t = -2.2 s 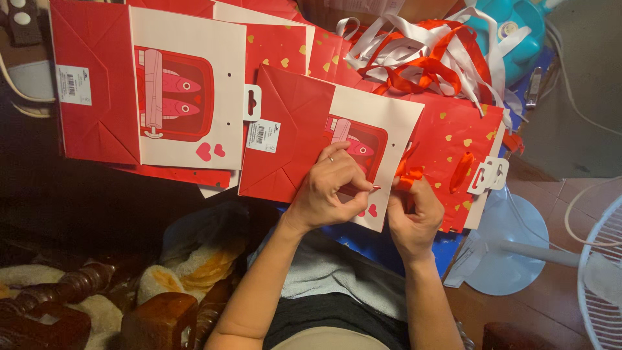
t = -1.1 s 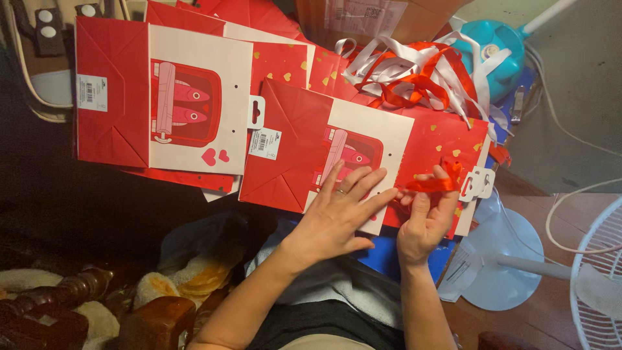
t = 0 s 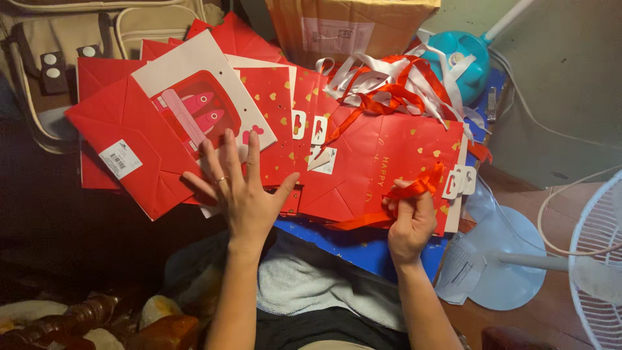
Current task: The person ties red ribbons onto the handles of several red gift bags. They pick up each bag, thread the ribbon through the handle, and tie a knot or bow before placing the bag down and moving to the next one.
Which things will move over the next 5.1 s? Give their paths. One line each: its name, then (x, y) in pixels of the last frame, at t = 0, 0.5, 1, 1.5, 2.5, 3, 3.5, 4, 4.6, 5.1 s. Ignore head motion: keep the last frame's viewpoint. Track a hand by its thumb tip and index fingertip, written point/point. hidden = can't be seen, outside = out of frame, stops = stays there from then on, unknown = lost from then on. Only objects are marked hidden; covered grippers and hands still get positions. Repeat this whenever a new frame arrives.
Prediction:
red and white gift bag with truck picture: (170, 124) (195, 91) (200, 97) stops
red Valentine's gift bag with gold hearts: (381, 170) (381, 170) (381, 170) (377, 171) (443, 148) (317, 174) (319, 176) (312, 182) stops
stack of flat red gift bags: hidden hidden hidden (385, 173) (411, 145) (338, 157) (337, 152) stops
red satin ribbon: (416, 188) (415, 167) (363, 87) (384, 96) hidden hidden hidden hidden hidden hidden
red satin ribbon: (434, 178) (434, 178) (434, 178) (434, 178) (482, 164) (369, 177) (365, 178) (360, 181) (354, 185) (354, 193)
left hand: (297, 175)/(257, 134) (297, 148)/(281, 117) (345, 201)/(346, 180) (338, 228)/(345, 184) (251, 188)/(262, 156) (257, 202)/(255, 191) (358, 176)/(359, 158) (362, 190)/(358, 175) (364, 185)/(356, 183) (356, 196)/(349, 197)
right hand: (406, 195)/(399, 185) (415, 172)/(406, 162) (380, 101)/(380, 79) (358, 236)/(363, 172) (452, 206)/(476, 193) (301, 243)/(303, 206) (365, 204)/(378, 176) (378, 185)/(385, 161) (376, 184)/(371, 164) (367, 188)/(372, 185)

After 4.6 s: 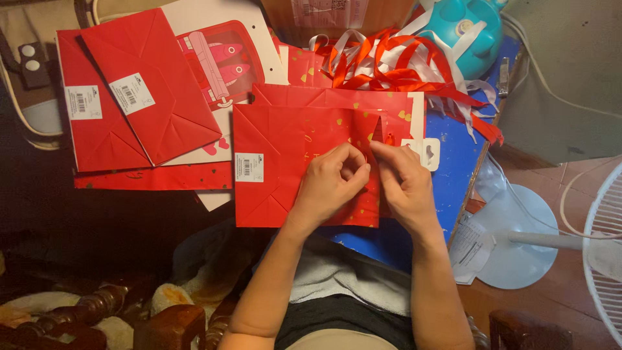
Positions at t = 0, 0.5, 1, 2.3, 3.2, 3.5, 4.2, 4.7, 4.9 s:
red satin ribbon: (358, 167) (358, 176) (357, 179) (364, 172) (354, 171) (350, 180) (346, 187) (338, 177) (330, 177)
left hand: (367, 167)/(359, 165) (359, 179)/(352, 180) (345, 188)/(339, 188) (359, 181)/(352, 172) (345, 170)/(339, 163) (350, 169)/(345, 164) (348, 165)/(345, 158) (350, 168)/(349, 157) (339, 162)/(339, 153)
right hand: (380, 166)/(375, 145) (371, 170)/(376, 167) (378, 186)/(379, 178) (380, 171)/(385, 165) (367, 177)/(368, 167) stops

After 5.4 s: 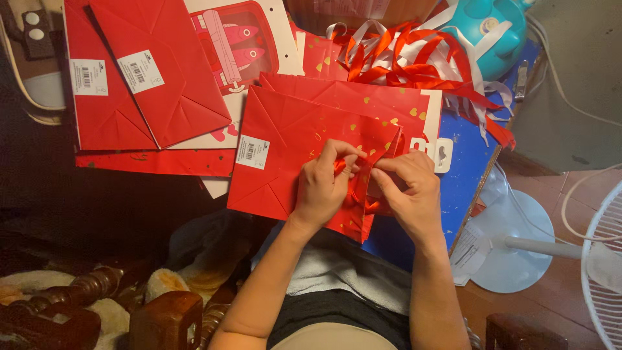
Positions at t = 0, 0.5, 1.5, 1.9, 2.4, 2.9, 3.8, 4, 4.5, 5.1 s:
red Valentine's gift bag with gold hearts: (311, 161) (311, 162) (311, 162) (311, 161) (312, 162) (310, 160) (307, 150) stops
red satin ribbon: (343, 171) (345, 172) (357, 162) (347, 159) (328, 160) (318, 149) (324, 133) (324, 130) (323, 134) (326, 135)
left hand: (357, 157)/(353, 151) (362, 159)/(357, 154) (368, 168)/(364, 144) (356, 156)/(351, 150) (338, 150)/(327, 134) (379, 220)/(362, 182) (352, 164)/(351, 152) (354, 163)/(353, 152) (356, 166)/(357, 154) (359, 167)/(358, 155)
right hand: (376, 174)/(379, 168) (376, 173)/(379, 167) (380, 170)/(387, 160) (382, 169)/(386, 163) (381, 170)/(387, 164) (382, 169)/(385, 158) (355, 196)/(359, 175) (356, 194)/(360, 178) (358, 190)/(358, 180) (366, 190)/(370, 175)

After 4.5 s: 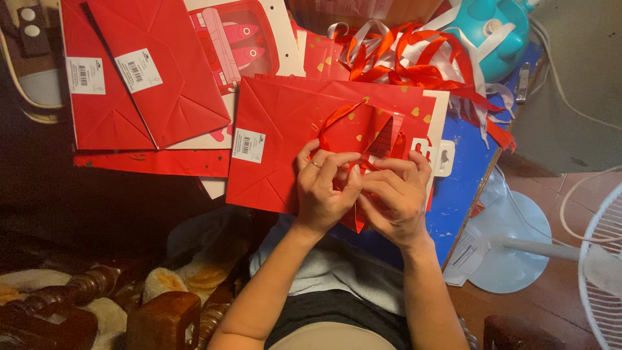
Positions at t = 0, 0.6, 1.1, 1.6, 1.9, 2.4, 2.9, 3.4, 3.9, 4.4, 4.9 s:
red satin ribbon: (324, 134) (326, 135) (328, 137) (328, 139) (342, 165) (344, 169) (365, 168) (369, 170) (371, 173) (376, 190) (377, 181)
right hand: (358, 191)/(358, 182) (366, 192)/(370, 177) (370, 184)/(379, 176) (361, 190)/(362, 181) (375, 184)/(380, 171) (362, 186)/(366, 179) (371, 178)/(376, 174) (370, 179)/(374, 177) (363, 184)/(368, 180) (362, 196)/(368, 175) (371, 184)/(376, 179)

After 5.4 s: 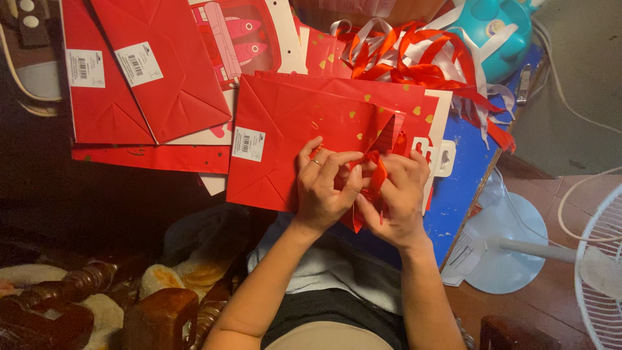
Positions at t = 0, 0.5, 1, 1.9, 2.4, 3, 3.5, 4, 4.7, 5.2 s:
red Valentine's gift bag with gold hearts: (307, 149) (312, 151) (313, 156) (314, 154) (313, 154) (321, 156) (318, 157) (316, 159) (308, 158) (301, 98)
red satin ribbon: (376, 170) (394, 168) (393, 171) (395, 165) (400, 166) (513, 62) (413, 57) (413, 57) (413, 57) hidden
red satin ribbon: hidden hidden hidden hidden hidden (393, 176) (393, 176) (393, 176) (388, 175) (379, 160)
left hand: (359, 168)/(358, 155) (360, 202)/(358, 177) (353, 196)/(356, 186) (355, 191)/(356, 185) (369, 190)/(359, 187) (381, 215)/(368, 176) (368, 221)/(370, 180) (363, 221)/(372, 191) (334, 218)/(350, 194) (332, 206)/(337, 204)
right hand: (359, 194)/(366, 177) (371, 178)/(377, 175) (369, 181)/(373, 175) (379, 177)/(383, 174) (387, 176)/(405, 157) (470, 68)/(479, 74) unknown

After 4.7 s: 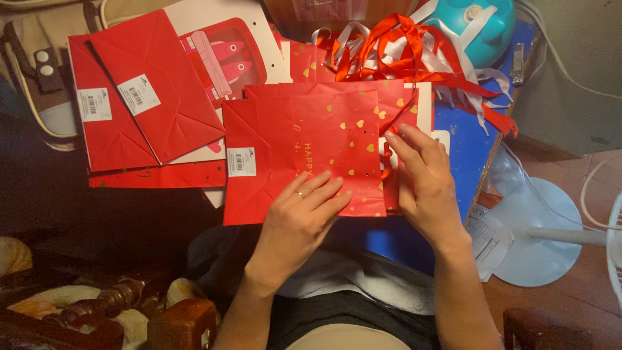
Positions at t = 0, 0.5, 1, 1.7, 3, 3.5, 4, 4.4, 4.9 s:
red Valentine's gift bag with gold hearts: (303, 157) (292, 100) (309, 119) (307, 135) (300, 139) stops
red satin ribbon: (385, 165) (375, 152) (365, 140) (357, 157) (347, 153) (349, 150) (345, 150) (341, 140) (328, 149)
left hand: (336, 214)/(348, 189) (322, 200)/(322, 196) (362, 152)/(351, 152) (348, 172)/(342, 174) (334, 152)/(330, 153) (340, 142)/(338, 141) (357, 148)/(352, 136) (356, 148)/(339, 124) (339, 137)/(334, 136)
right hand: (397, 168)/(387, 133) (360, 167)/(359, 170) (375, 163)/(373, 150) (378, 165)/(380, 129) (380, 154)/(381, 144) (376, 152)/(379, 145) (373, 153)/(375, 147) stops

